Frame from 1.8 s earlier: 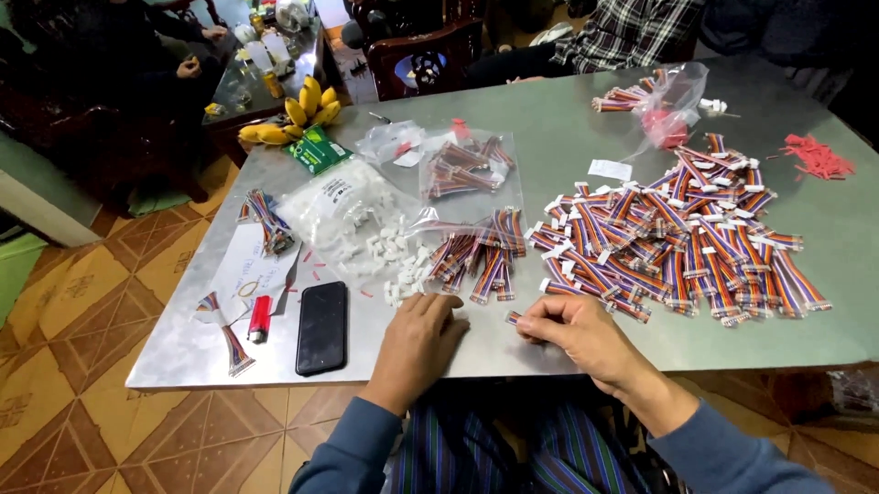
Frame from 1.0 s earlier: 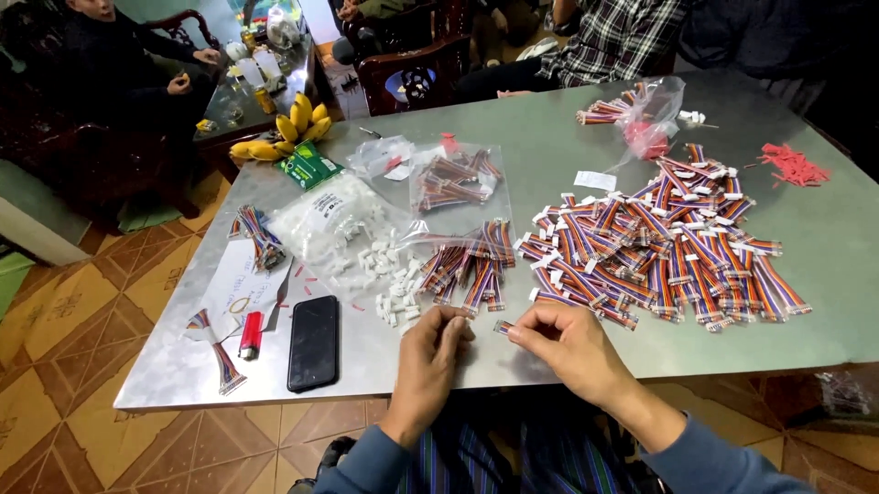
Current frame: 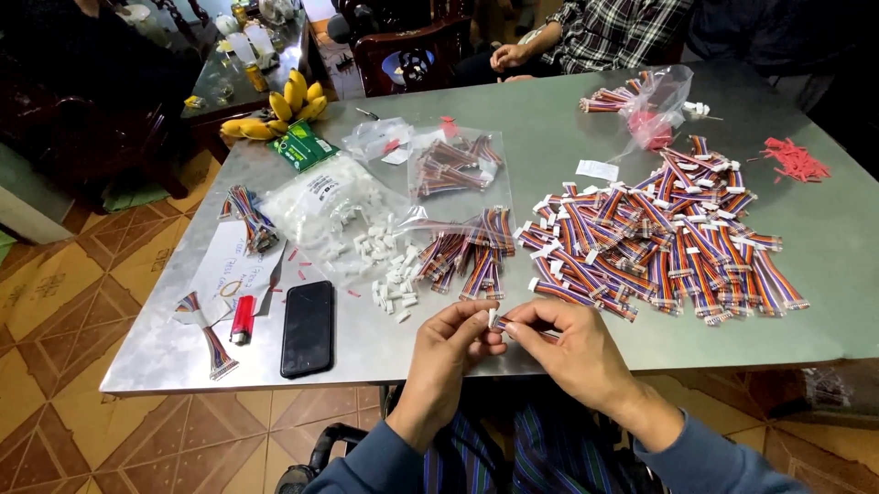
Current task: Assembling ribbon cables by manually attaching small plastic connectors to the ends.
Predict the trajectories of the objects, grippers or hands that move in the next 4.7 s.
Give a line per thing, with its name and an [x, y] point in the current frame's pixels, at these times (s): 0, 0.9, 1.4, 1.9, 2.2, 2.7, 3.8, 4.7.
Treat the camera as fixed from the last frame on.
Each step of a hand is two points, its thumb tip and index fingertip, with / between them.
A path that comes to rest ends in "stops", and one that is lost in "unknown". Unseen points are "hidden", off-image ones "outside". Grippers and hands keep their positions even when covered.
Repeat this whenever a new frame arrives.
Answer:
left hand: [487, 314]/[497, 306] [499, 322]/[506, 316] [500, 333]/[509, 323] [500, 329]/[505, 320] [500, 327]/[502, 318] [497, 327]/[503, 317] [494, 315]/[502, 330] [489, 312]/[487, 338]
right hand: [509, 326]/[502, 335] [515, 328]/[522, 347] [517, 338]/[527, 352] [514, 333]/[517, 351] [509, 332]/[522, 348] [511, 331]/[515, 344] [503, 329]/[505, 340] [495, 333]/[502, 348]

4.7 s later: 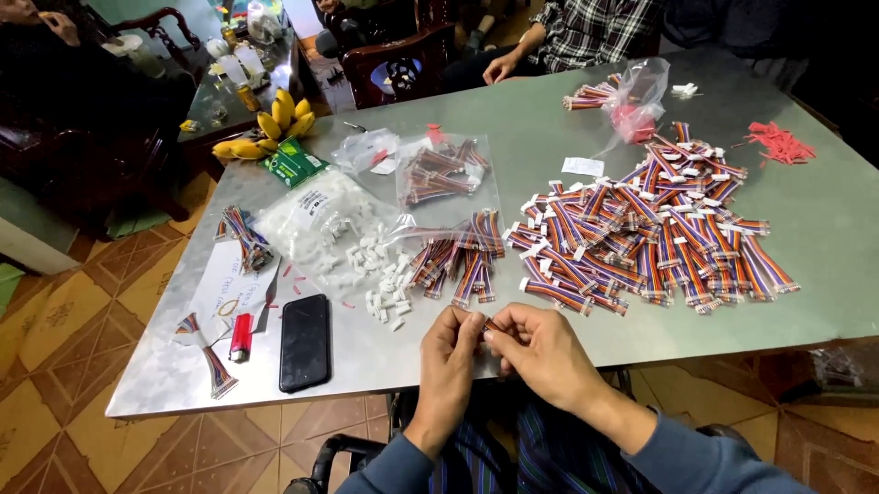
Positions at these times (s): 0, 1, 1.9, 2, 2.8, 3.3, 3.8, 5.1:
multicolored ribbon cable: [490, 325] [522, 299] [530, 292] [528, 294] hidden hidden hidden hidden
multicolored ribbon cable: hidden hidden hidden [496, 273] [509, 292] [508, 276] [515, 292] [499, 332]
left hand: [478, 313]/[478, 340] [463, 301]/[458, 289] [436, 261]/[448, 251] [439, 271]/[455, 264] [448, 292]/[452, 287] [447, 299]/[449, 290] [508, 322]/[499, 316] [511, 367]/[497, 373]
right hand: [485, 334]/[493, 348] [517, 307]/[513, 314] [530, 304]/[525, 307] [530, 304]/[525, 306] [546, 255]/[553, 240] [531, 280]/[529, 289] [516, 310]/[521, 310] [489, 334]/[505, 349]

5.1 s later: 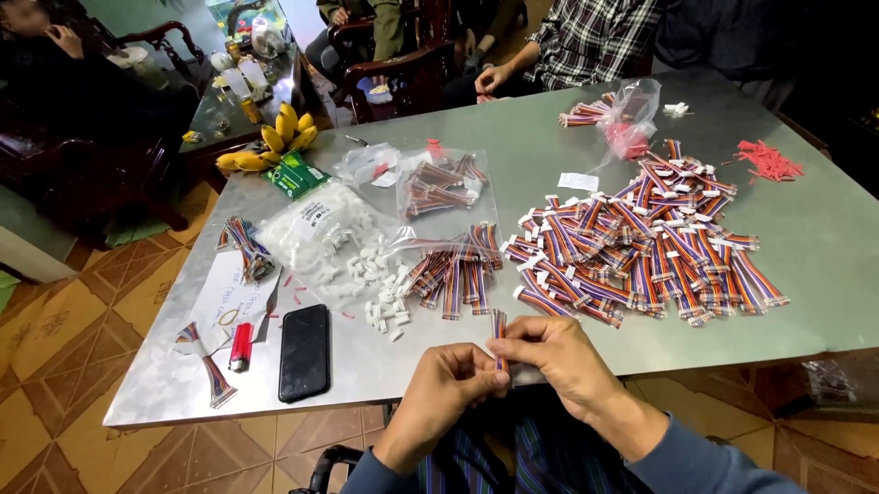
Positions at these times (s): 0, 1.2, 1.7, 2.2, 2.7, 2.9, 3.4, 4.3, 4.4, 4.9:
small white plastic connector: hidden hidden hidden [466, 326] [488, 327] [489, 328] [493, 334] [494, 343] stops
left hand: [510, 375]/[496, 382] [475, 336]/[470, 351] [402, 338]/[392, 328] [461, 324]/[469, 319] [484, 323]/[490, 314] [484, 324]/[490, 316] [489, 326]/[495, 319] [491, 343]/[496, 335] stops
right hand: [489, 343]/[504, 357] [481, 349]/[483, 364] [501, 331]/[503, 343] [504, 327]/[509, 344] [506, 332]/[503, 348] [506, 332]/[502, 345] [506, 336]/[512, 357] [503, 352]/[511, 365] stops

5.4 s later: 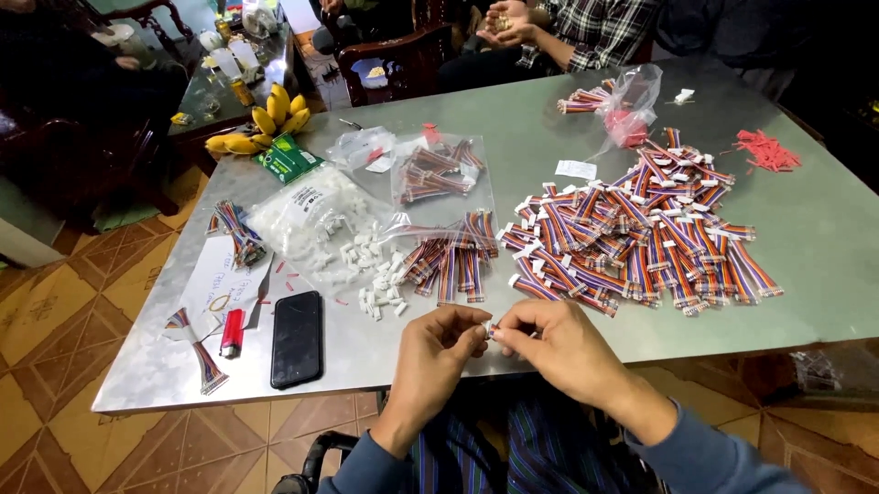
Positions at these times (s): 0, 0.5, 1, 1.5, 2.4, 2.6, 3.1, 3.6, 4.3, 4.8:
multicolored ribbon cable: [496, 331] [496, 332] [495, 332] [490, 332] [487, 332] [492, 328] [490, 328] [489, 329] [512, 304] [495, 317]
small white plastic connector: [489, 329] [488, 328] [487, 330] [483, 328] hidden hidden hidden hidden [503, 298] hidden
multicolored ribbon cable: hidden hidden hidden hidden hidden hidden hidden hidden [441, 260] [482, 287]
left hand: [484, 327]/[490, 323] [484, 327]/[490, 321] [483, 327]/[489, 321] [479, 317]/[484, 330] [478, 315]/[482, 340] [476, 313]/[478, 338] [472, 313]/[472, 338] [481, 318]/[478, 340] [428, 291]/[426, 276] [484, 307]/[489, 319]
right hand: [495, 333]/[503, 353] [493, 337]/[497, 352] [493, 338]/[494, 346] [486, 336]/[491, 350] [486, 328]/[489, 345] [482, 337]/[485, 344] [478, 336]/[488, 350] [484, 336]/[492, 353] [510, 310]/[511, 326] [492, 325]/[498, 338]

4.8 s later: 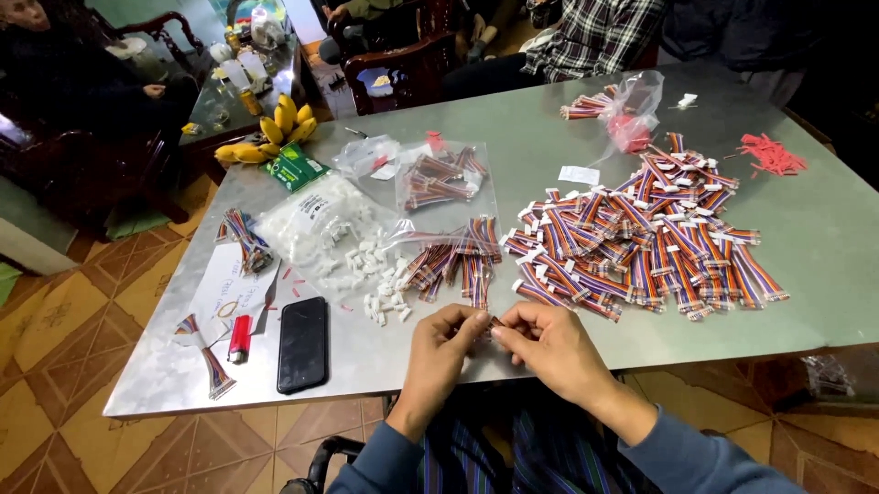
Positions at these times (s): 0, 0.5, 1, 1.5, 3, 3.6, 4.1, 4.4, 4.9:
multicolored ribbon cable: [497, 324] [509, 347] [499, 330] [530, 290] hidden hidden hidden hidden hidden
multicolored ribbon cable: [481, 290] [481, 290] [481, 290] [470, 320] [505, 337] [507, 361] [512, 386] stops
left hand: [486, 314]/[491, 326] [489, 319]/[484, 337] [488, 319]/[484, 338] [473, 334]/[473, 322] [509, 367]/[484, 305] [498, 359]/[495, 323] [503, 344]/[504, 350] [498, 338]/[498, 350] [494, 337]/[489, 348]
right hand: [495, 332]/[500, 345] [496, 329]/[500, 341] [490, 338]/[499, 354] [531, 294]/[537, 308] [492, 350]/[505, 363] [494, 344]/[504, 357] [495, 358]/[518, 372] [495, 358]/[515, 376] [490, 354]/[511, 375]

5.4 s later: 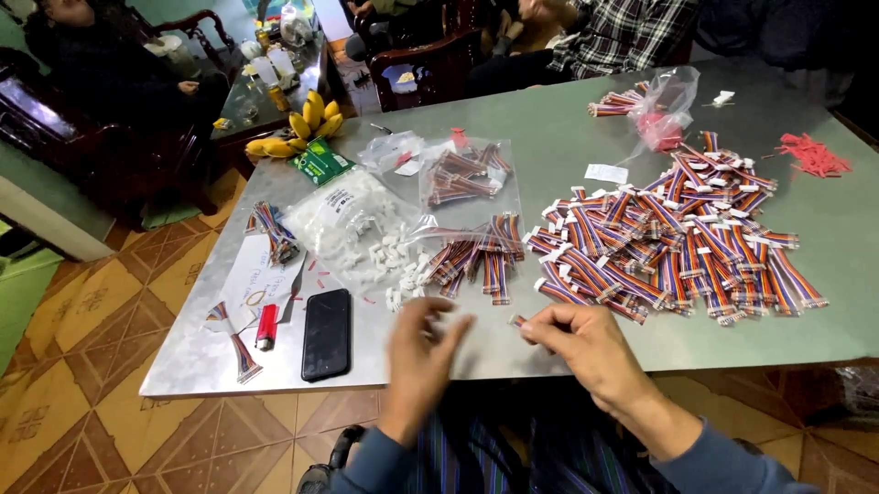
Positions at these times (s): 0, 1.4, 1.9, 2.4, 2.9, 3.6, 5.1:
left hand: [470, 319]/[454, 311] [509, 321]/[515, 311] [511, 322]/[517, 314] [516, 334]/[524, 321] stops
right hand: [523, 327]/[525, 340] [529, 330]/[530, 345] [530, 329]/[528, 343] [537, 339]/[535, 354] [537, 338]/[537, 355] [530, 335]/[536, 347] [523, 337]/[528, 348]

